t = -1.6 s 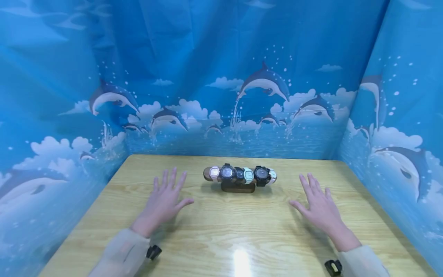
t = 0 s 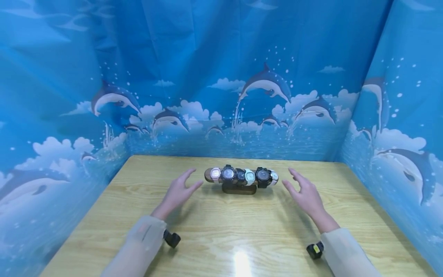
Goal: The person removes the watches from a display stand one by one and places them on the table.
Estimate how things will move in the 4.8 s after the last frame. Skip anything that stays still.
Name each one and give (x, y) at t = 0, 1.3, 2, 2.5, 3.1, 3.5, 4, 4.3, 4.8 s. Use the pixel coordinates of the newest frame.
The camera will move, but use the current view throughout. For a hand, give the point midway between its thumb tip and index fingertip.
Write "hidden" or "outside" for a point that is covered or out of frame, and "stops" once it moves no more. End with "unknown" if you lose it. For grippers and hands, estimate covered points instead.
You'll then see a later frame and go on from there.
left hand: (198, 174) (207, 173) stops
right hand: (286, 175) (275, 176) (271, 176) (269, 177) stops

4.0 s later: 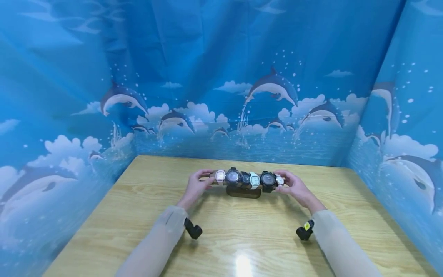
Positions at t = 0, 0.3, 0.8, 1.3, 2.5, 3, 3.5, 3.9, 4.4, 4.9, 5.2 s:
silver watch with white dial: (280, 181) (280, 181) (280, 181) (281, 181) (287, 182) (288, 186) (286, 190) (282, 195) (273, 202) (263, 209) (260, 212)
right hand: (274, 181) (274, 181) (274, 183) (277, 180) (284, 181) (286, 186) (284, 190) (280, 195) (271, 202) (261, 210) (257, 212)

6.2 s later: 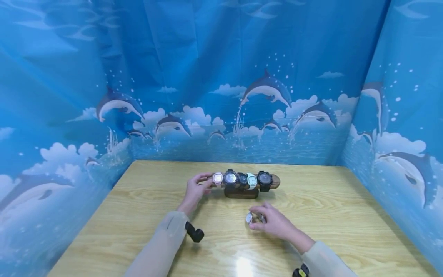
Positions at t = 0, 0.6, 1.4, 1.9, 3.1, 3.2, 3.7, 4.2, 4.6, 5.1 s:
right hand: (249, 218) (247, 221) (259, 211) (266, 202) (276, 186) (274, 185) (268, 181) (265, 180) stops

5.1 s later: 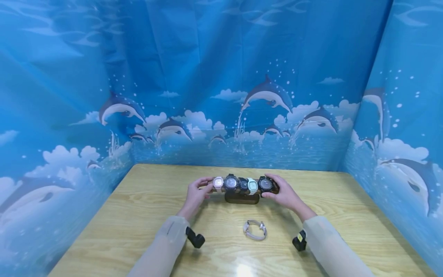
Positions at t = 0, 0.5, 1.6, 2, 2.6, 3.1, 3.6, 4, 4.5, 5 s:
large black sports watch: (266, 185) (268, 185) (274, 186) (277, 187) (282, 190) (284, 191) (285, 194) (285, 196) (284, 198) (284, 201)
right hand: (263, 184) (263, 185) (270, 185) (273, 187) (279, 189) (282, 191) (282, 192) (281, 195) (281, 197) (281, 201)

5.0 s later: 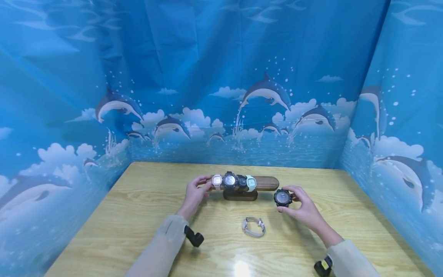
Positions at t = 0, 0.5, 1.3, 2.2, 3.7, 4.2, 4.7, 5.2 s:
large black sports watch: (282, 199) (282, 202) (282, 210) (281, 222) (283, 227) stops
right hand: (280, 198) (279, 201) (279, 208) (275, 222) (276, 222) (278, 215) (278, 208) (277, 205)

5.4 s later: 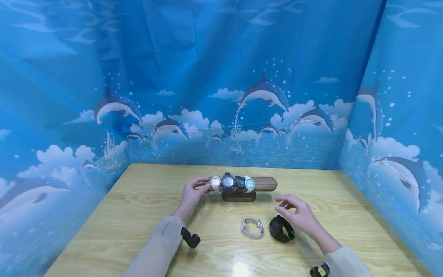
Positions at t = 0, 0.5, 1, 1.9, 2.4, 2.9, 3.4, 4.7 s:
right hand: (274, 204) (272, 199) (269, 192) (259, 183) (255, 181) (251, 182) (250, 183) (244, 184)

